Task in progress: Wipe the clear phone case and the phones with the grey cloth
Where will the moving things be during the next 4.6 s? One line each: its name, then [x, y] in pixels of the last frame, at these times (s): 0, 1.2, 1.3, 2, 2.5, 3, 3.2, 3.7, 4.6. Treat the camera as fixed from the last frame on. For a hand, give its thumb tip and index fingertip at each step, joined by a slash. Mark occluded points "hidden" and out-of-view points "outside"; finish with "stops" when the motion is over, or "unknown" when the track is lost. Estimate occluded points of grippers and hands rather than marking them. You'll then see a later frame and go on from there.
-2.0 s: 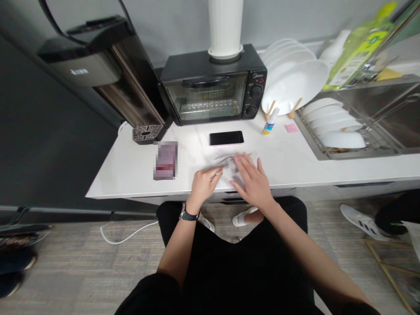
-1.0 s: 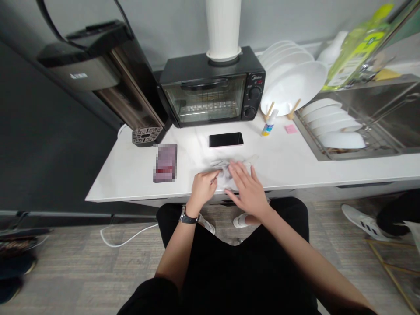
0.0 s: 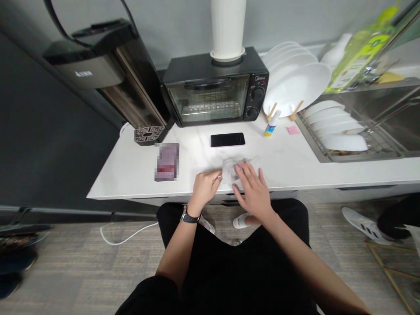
grey cloth: [233, 171] [246, 163] [243, 166] [219, 178] [217, 177] [218, 178] [248, 163] [246, 163] [225, 177]
clear phone case: [220, 176] [231, 172] [229, 173] [239, 168] [237, 170] [238, 169] [232, 172] [230, 173] [243, 164]
left hand: [221, 179]/[225, 177] [224, 178]/[230, 172] [223, 178]/[229, 173] [220, 180]/[221, 182] [219, 180]/[219, 183] [219, 181]/[220, 183] [223, 178]/[228, 173] [223, 178]/[229, 173] [219, 180]/[222, 179]
right hand: [239, 188]/[237, 169] [244, 181]/[251, 157] [241, 183]/[248, 159] [225, 197]/[222, 175] [225, 196]/[217, 178] [229, 195]/[218, 178] [253, 178]/[248, 158] [250, 178]/[248, 158] [227, 193]/[228, 170]

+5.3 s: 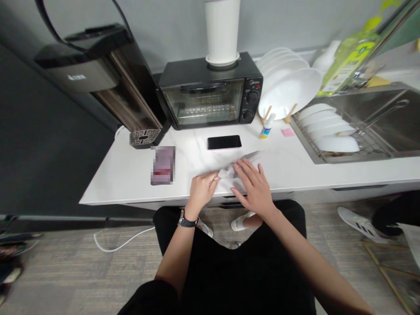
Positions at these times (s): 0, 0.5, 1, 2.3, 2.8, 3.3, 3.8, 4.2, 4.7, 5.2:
grey cloth: [232, 172] [219, 177] [227, 171] [220, 177] [222, 176] [273, 168] [262, 169] [264, 168] [276, 168] [257, 148]
clear phone case: [219, 177] [240, 163] [214, 175] [241, 164] [212, 176] [216, 160] [230, 166] [229, 163] [225, 156] [230, 156]
left hand: [219, 179]/[222, 177] [217, 180]/[220, 179] [217, 179]/[221, 177] [216, 181]/[220, 180] [217, 183]/[219, 183] [215, 164]/[214, 157] [233, 164]/[235, 156] [231, 166]/[236, 160] [227, 157]/[230, 151] [231, 158]/[234, 151]
right hand: [237, 187]/[238, 165] [223, 191]/[225, 167] [227, 185]/[230, 162] [221, 195]/[223, 168] [228, 188]/[223, 171] [284, 163]/[273, 159] [266, 167]/[260, 164] [279, 176]/[283, 162] [295, 165]/[289, 161] [275, 152]/[264, 135]

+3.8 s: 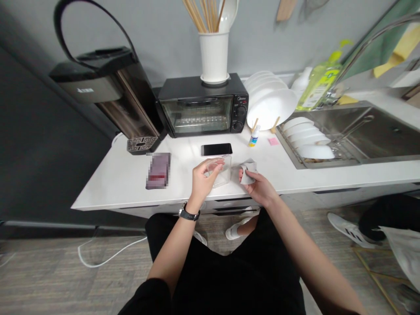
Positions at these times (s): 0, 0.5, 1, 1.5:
grey cloth: [247, 172] [250, 172] [259, 171] [240, 154]
clear phone case: [219, 170] [218, 167] [215, 161] [219, 161]
right hand: [251, 171]/[246, 169] [262, 179]/[266, 166] [275, 169]/[269, 165] [254, 157]/[245, 143]

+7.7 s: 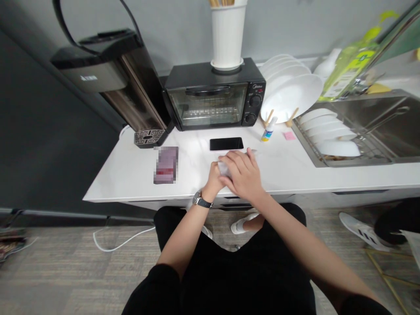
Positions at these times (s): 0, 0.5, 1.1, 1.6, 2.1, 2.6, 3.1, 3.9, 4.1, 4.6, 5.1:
grey cloth: [224, 169] [240, 160] [243, 162] [257, 167] [247, 166] [245, 169] [245, 170] [245, 173] [233, 177] [230, 178] [235, 178]
clear phone case: hidden [233, 162] [237, 164] [235, 164] [230, 175] [230, 176] [232, 177] [232, 177] [225, 181] [263, 174] [228, 181]
right hand: [224, 177]/[226, 157] [231, 170]/[233, 154] [235, 167]/[234, 157] [259, 166]/[252, 160] [258, 173]/[254, 158] [237, 176]/[238, 160] [240, 173]/[240, 164] [244, 174]/[241, 165] [238, 177]/[235, 168] [234, 179]/[230, 170] [239, 176]/[233, 171]

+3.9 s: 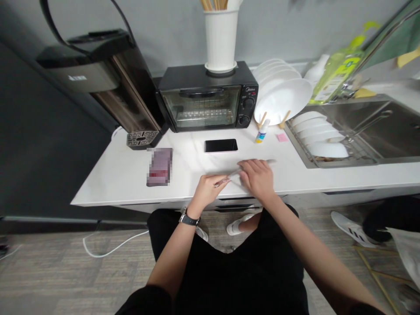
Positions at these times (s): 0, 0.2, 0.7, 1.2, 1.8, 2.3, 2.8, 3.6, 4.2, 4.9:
grey cloth: [239, 175] [227, 179] [224, 180] [229, 180] [209, 182] [207, 189] [242, 172] [246, 168] [213, 180] [243, 168]
clear phone case: [226, 179] [219, 183] [257, 176] [222, 183] [246, 176] [246, 172] [250, 171] [220, 183] [250, 174] [225, 179]
right hand: [238, 176]/[235, 167] [231, 179]/[229, 170] [227, 181]/[223, 172] [232, 178]/[227, 173] [214, 184]/[210, 172] [211, 184]/[209, 172] [217, 180]/[214, 172] [229, 177]/[225, 170] [218, 182]/[216, 169] [246, 172]/[249, 155]

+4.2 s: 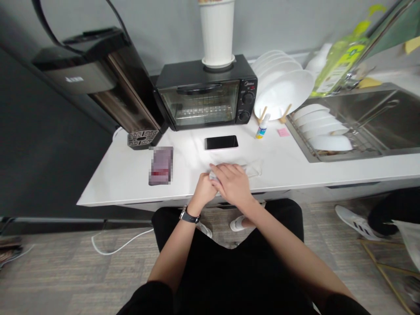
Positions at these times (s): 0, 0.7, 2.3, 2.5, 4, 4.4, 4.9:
grey cloth: [214, 177] [244, 164] [234, 160] [235, 160] [241, 155] [246, 159] [248, 161]
clear phone case: [251, 170] [226, 175] [227, 163] hidden [235, 172] [238, 175] [238, 175]
left hand: [223, 181]/[225, 182] [229, 177]/[233, 172] [230, 169]/[232, 164] unknown
right hand: [219, 179]/[217, 166] [246, 168]/[250, 151] [246, 154]/[231, 142] [248, 156]/[237, 147] [251, 151]/[247, 154] [254, 154]/[252, 160] [256, 156]/[254, 162]

